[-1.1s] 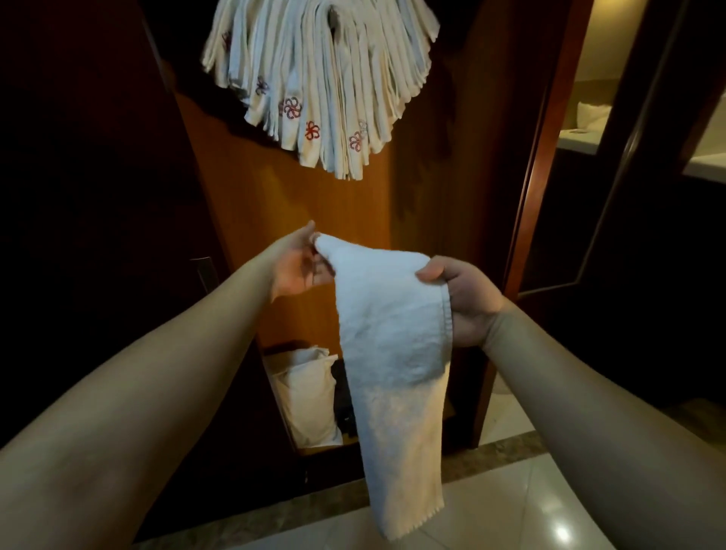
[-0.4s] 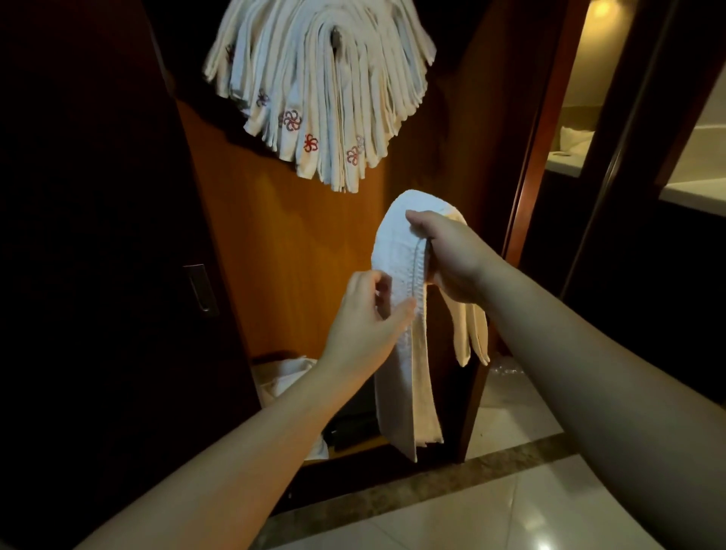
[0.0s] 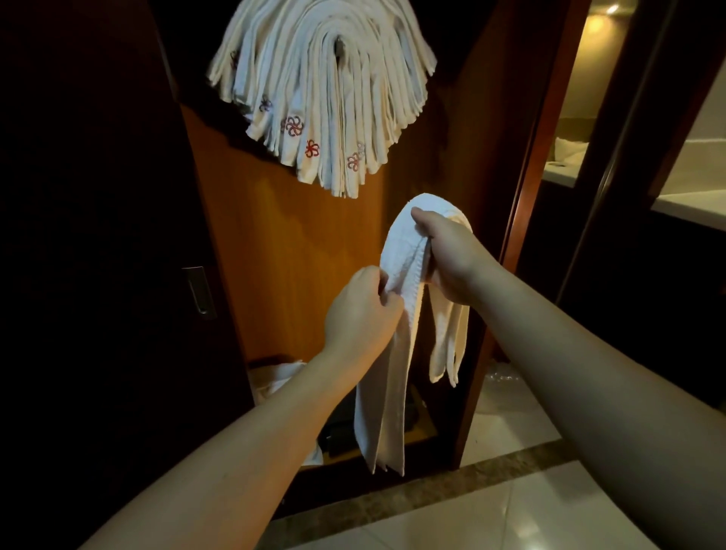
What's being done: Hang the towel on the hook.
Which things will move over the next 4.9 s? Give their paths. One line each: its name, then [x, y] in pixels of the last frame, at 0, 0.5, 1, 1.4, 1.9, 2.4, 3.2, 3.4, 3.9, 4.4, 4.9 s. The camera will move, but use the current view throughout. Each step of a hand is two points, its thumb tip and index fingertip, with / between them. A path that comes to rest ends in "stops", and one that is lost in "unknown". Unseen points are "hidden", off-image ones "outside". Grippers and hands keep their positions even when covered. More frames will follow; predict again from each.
white towel with red flower emblem: [408, 244] [401, 234] [419, 227] [414, 223] [389, 220] [392, 243] [390, 266] [389, 259] [366, 214] [313, 154] [307, 94]
left hand: [396, 287]/[393, 282] [407, 297]/[397, 292] [325, 327]/[324, 321] [285, 317]/[281, 314] [219, 327]/[215, 320] [241, 347]/[252, 334] [178, 364]/[211, 358] [234, 393]/[242, 379] [319, 425]/[312, 404] [316, 226]/[357, 228] [224, 109]/[254, 119]
right hand: [404, 209]/[404, 225] [394, 197]/[397, 216] [432, 196]/[433, 210] [443, 193]/[443, 198] [449, 185]/[431, 188] [457, 209]/[435, 210] [437, 235]/[416, 243] [436, 225]/[414, 230] [389, 182]/[369, 186] [313, 111]/[301, 137] [359, 51]/[358, 80]

